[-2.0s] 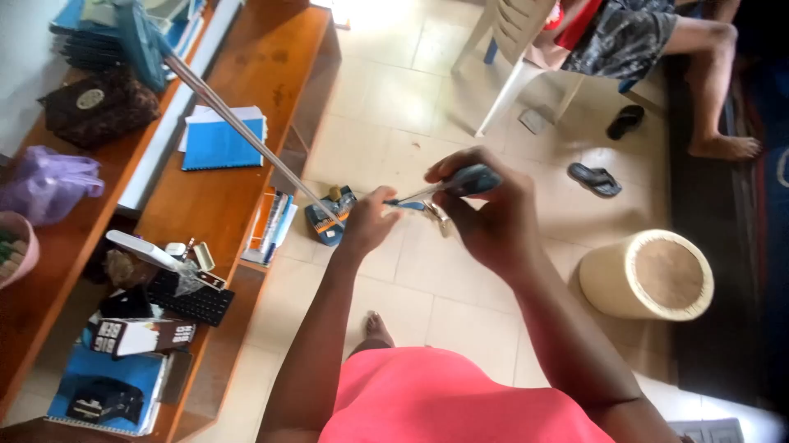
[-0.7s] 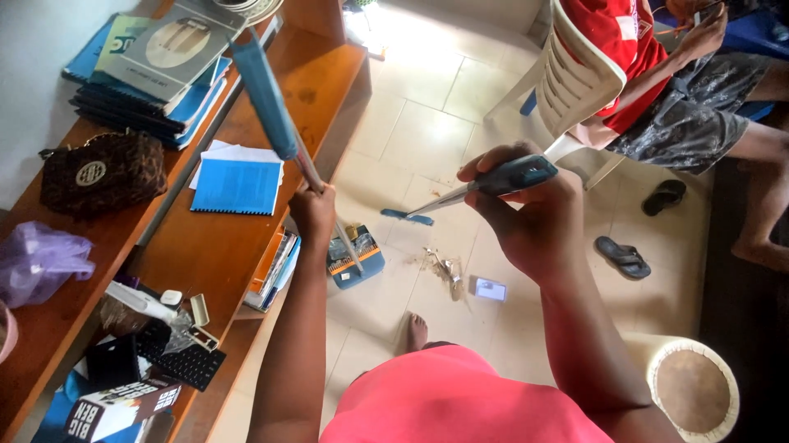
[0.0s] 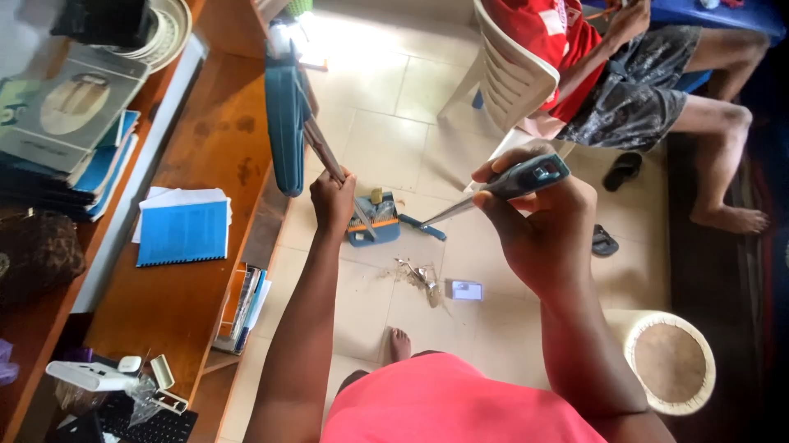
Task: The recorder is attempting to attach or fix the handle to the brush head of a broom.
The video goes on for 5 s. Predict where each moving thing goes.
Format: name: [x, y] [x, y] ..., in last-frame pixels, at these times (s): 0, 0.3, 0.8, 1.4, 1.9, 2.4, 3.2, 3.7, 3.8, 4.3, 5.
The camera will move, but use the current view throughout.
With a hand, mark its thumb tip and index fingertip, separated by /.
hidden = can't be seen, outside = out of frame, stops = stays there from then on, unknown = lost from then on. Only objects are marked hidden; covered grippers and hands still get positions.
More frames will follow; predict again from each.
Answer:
blue broom with metal handle: [459, 208] [474, 211] [440, 253] [308, 440] [289, 415] [254, 423] [262, 404] [295, 422] [299, 419] [311, 386] [325, 417]
blue long-handled dustpan: [370, 221] [377, 216] [364, 234] [321, 281] stops
left hand: [353, 177]/[351, 177] [364, 176]/[355, 175] [366, 203]/[350, 185] [381, 334]/[373, 282] [315, 384]/[316, 370] [281, 396]/[285, 397] [337, 374]/[326, 351] [319, 399]/[318, 389] [322, 393]/[323, 383] [344, 352]/[346, 342] [330, 401]/[333, 396]
right hand: [477, 193]/[492, 172] [489, 192]/[505, 168] [456, 228]/[470, 199] [320, 403]/[319, 385] outside outside outside outside outside outside outside/[314, 429]

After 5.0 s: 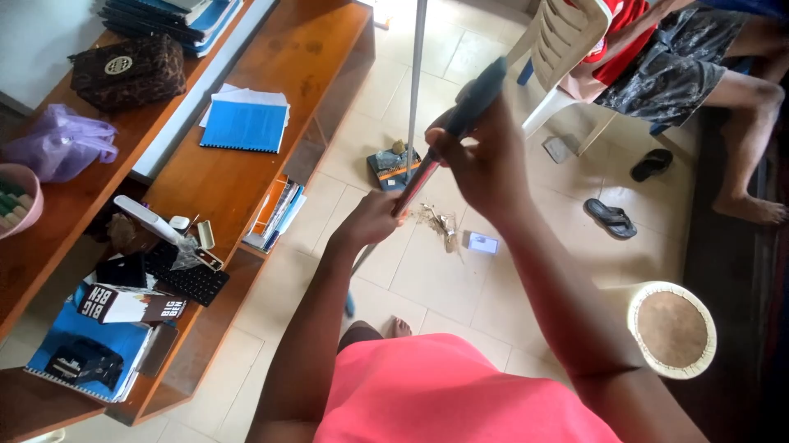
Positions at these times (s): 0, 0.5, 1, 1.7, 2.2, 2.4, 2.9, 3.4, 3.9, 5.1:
blue broom with metal handle: [418, 182] [413, 163] [396, 175] [335, 163] [343, 156] [346, 152] [350, 153] [361, 152] [371, 160] [371, 175]
left hand: [399, 216]/[402, 214] [412, 201]/[414, 189] [403, 201]/[408, 181] [334, 194]/[341, 188] [341, 177]/[346, 177] [341, 171]/[348, 170] [345, 167]/[362, 163] [374, 174]/[374, 172] [367, 180]/[370, 177] [360, 197]/[359, 199]
right hand: [435, 132]/[457, 98] [402, 174]/[412, 140] [385, 139]/[399, 110] [325, 111]/[345, 95] [329, 117]/[351, 102] [327, 118]/[352, 109] [327, 128]/[354, 124] [333, 102]/[377, 86] [367, 121]/[395, 108] [384, 135]/[405, 122]

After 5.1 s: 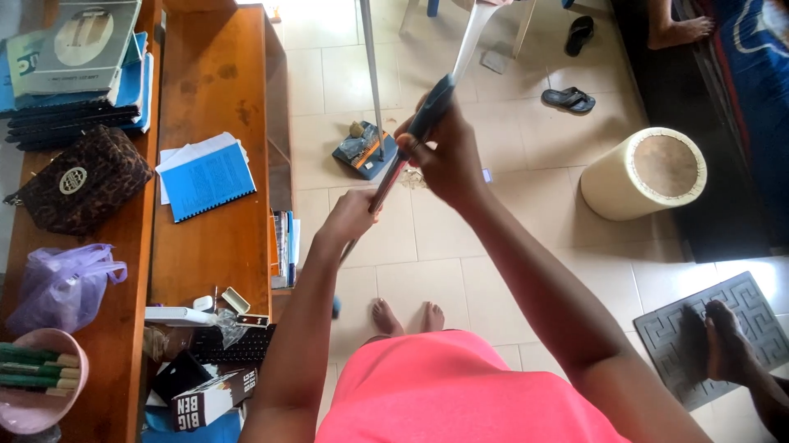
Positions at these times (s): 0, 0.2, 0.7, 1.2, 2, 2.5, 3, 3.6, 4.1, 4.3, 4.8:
blue broom with metal handle: [388, 182] [391, 181] [389, 163] [454, 159] [472, 146] [444, 172] [435, 158] [452, 170] [438, 180] [442, 160] [482, 169]
left hand: [376, 210]/[376, 213] [386, 201]/[385, 199] [403, 177]/[403, 182] [445, 194]/[439, 178] [446, 164]/[448, 161] [420, 206]/[428, 207] [416, 181]/[413, 185] [425, 201]/[427, 207] [425, 191]/[429, 192] [431, 176]/[433, 176] [460, 191]/[464, 184]
right hand: [401, 135]/[417, 113] [390, 141]/[408, 116] [387, 180]/[390, 150] [473, 88]/[527, 40] [480, 138]/[511, 109] [465, 111]/[503, 76] [441, 148]/[472, 113] [482, 101]/[529, 61] [451, 144]/[484, 113] [445, 162]/[469, 133] [516, 135]/[573, 86]

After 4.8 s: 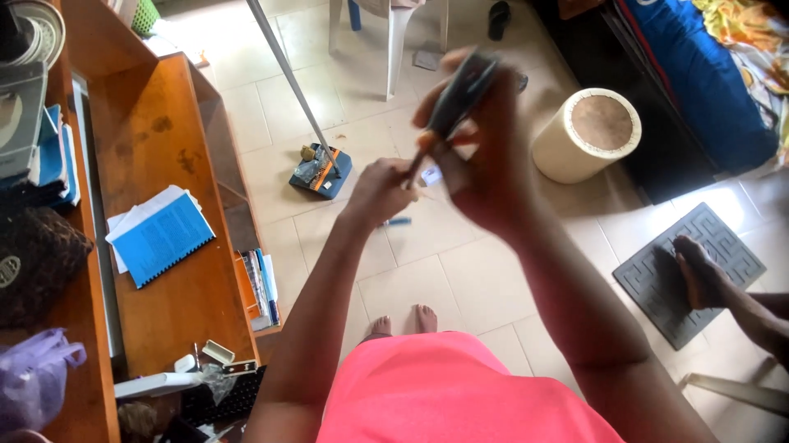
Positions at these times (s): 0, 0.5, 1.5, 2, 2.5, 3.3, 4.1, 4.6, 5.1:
blue broom with metal handle: [417, 166] [438, 180] [507, 208] [518, 179] [602, 157] [576, 111] [579, 73] [546, 59] [581, 49]
left hand: [411, 190]/[413, 183] [433, 210]/[432, 208] [492, 247]/[490, 237] [486, 197]/[487, 195] [554, 199]/[554, 193] [524, 143]/[528, 140] [539, 130]/[540, 124] [504, 102]/[507, 100] [541, 114]/[542, 112]
right hand: [423, 130]/[455, 76] [444, 140]/[465, 98] [535, 138]/[572, 112] [568, 148]/[612, 129] [693, 76]/[770, 15] [652, 59]/[695, 35] outside outside outside

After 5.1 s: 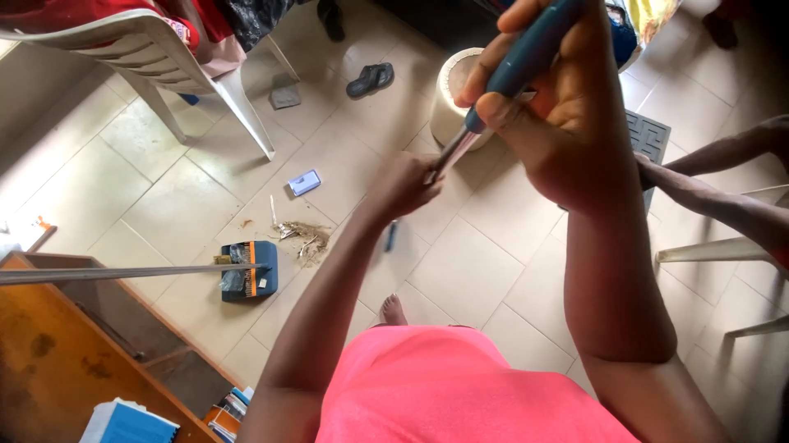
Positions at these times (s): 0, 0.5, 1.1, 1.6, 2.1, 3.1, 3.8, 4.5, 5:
blue broom with metal handle: [451, 153] [459, 149] [492, 138] [498, 143] [511, 127] [529, 114] [496, 132] [463, 146] [462, 150]
left hand: [439, 184]/[438, 180] [456, 177]/[450, 178] [460, 165]/[463, 162] [487, 177]/[486, 175] [464, 155]/[468, 155] [490, 150]/[489, 147] [449, 165]/[450, 159] [458, 184]/[457, 178] [452, 186]/[453, 177]
right hand: [480, 97]/[516, 38] [467, 91]/[488, 65] [564, 88]/[618, 46] [507, 108]/[533, 65] [588, 72]/[635, 42] [583, 63]/[626, 34] [589, 80]/[670, 5] [526, 217]/[530, 203] [498, 233]/[501, 218]

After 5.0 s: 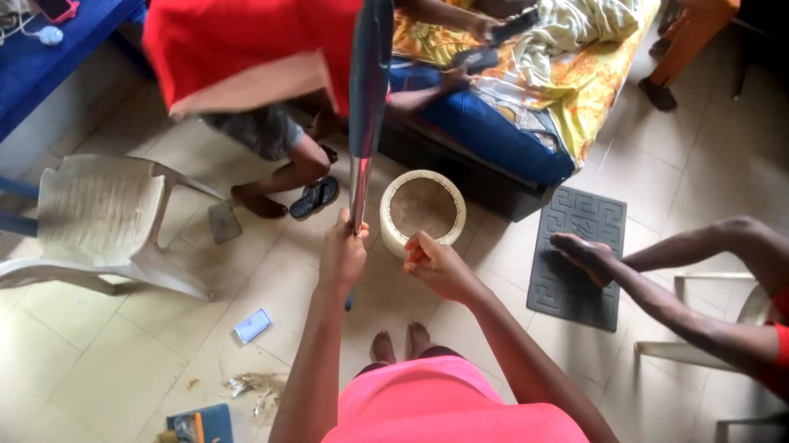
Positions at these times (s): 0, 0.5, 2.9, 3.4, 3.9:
blue broom with metal handle: [359, 194] [352, 190] hidden hidden [285, 227]
cream cylindrical stool: [422, 212] [422, 212] [466, 251] [463, 253] [517, 361]
right hand: [407, 266]/[409, 252] [367, 250]/[361, 231] [419, 260]/[415, 253] [441, 242]/[437, 221] [473, 353]/[475, 344]

